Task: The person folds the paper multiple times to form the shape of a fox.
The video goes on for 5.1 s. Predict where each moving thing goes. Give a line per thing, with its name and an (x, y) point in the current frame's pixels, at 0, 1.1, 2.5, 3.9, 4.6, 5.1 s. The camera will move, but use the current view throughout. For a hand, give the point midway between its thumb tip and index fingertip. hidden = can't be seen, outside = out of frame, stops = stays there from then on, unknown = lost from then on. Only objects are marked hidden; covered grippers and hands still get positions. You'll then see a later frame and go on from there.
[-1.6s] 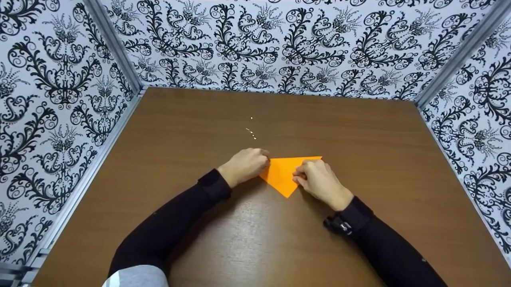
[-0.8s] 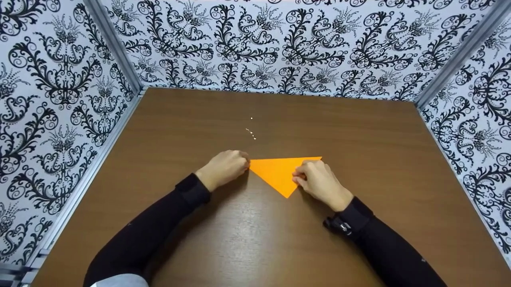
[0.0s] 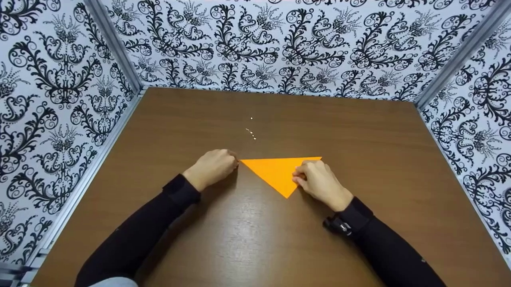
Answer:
left hand: (236, 168) (272, 180) (270, 181) (271, 180) (271, 181) (273, 161)
right hand: (296, 180) (296, 181) (308, 159) (304, 164) (306, 165) (306, 159)

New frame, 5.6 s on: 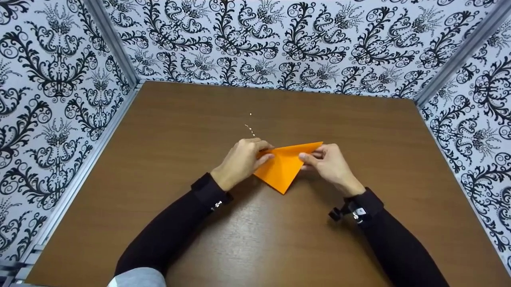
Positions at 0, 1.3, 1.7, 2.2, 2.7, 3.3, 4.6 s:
orange origami paper: (283, 166) (276, 157) (279, 158) (282, 164) (280, 167) (277, 159) (270, 144)
left hand: (276, 155) (272, 149) (276, 153) (282, 162) (285, 163) (276, 154) (261, 140)
right hand: (300, 156) (308, 140) (298, 149) (290, 162) (290, 164) (302, 156) (322, 140)

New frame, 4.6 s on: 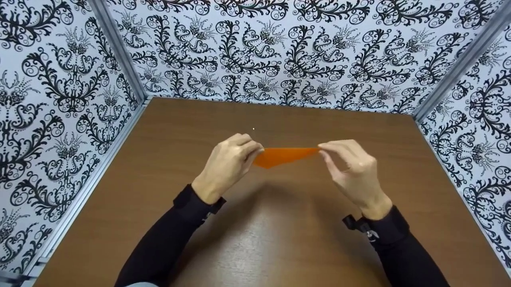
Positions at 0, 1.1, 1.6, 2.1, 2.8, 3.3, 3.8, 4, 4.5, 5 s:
orange origami paper: (273, 156) (289, 181) (290, 184) (289, 184) (294, 174) (308, 164) (308, 161) (309, 160) (304, 165) (294, 181)
left hand: (264, 152) (290, 177) (290, 180) (288, 179) (278, 168) (264, 155) (258, 151) (257, 149) (266, 151) (277, 172)
right hand: (323, 153) (296, 177) (296, 179) (296, 180) (307, 171) (324, 161) (328, 158) (328, 158) (321, 162) (307, 172)

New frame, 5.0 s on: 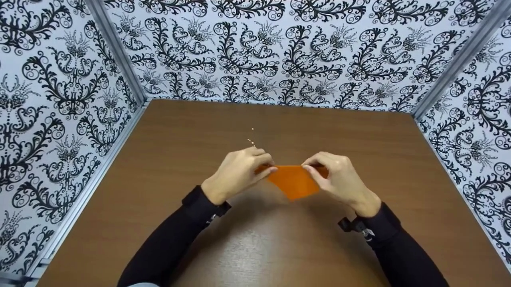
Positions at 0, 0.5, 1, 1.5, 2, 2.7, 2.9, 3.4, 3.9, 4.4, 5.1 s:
orange origami paper: (293, 180) (288, 184) (281, 184) (279, 185) (281, 185) (281, 184) (280, 183) stops
left hand: (276, 171) (272, 173) (264, 175) (262, 173) (268, 178) (272, 186) stops
right hand: (306, 170) (302, 169) (293, 192) (291, 198) (293, 197) (290, 201) (286, 206) (286, 208) (286, 203) (285, 196) (286, 191)

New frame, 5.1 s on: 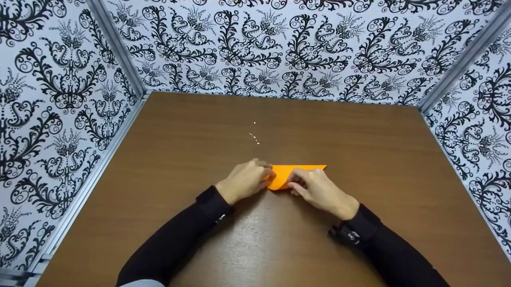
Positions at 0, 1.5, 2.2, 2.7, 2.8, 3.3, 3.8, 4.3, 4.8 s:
right hand: (289, 188) (288, 170) stops

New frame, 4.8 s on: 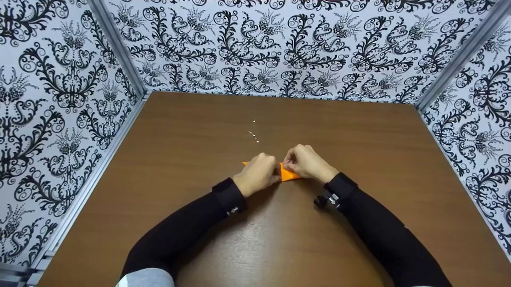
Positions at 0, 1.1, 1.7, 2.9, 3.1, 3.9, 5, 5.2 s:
left hand: (282, 180) (280, 182) (266, 183) (280, 181) stops
right hand: (286, 168) (287, 169) (287, 168) (287, 168) (287, 168) (286, 180) (293, 181) (296, 181)

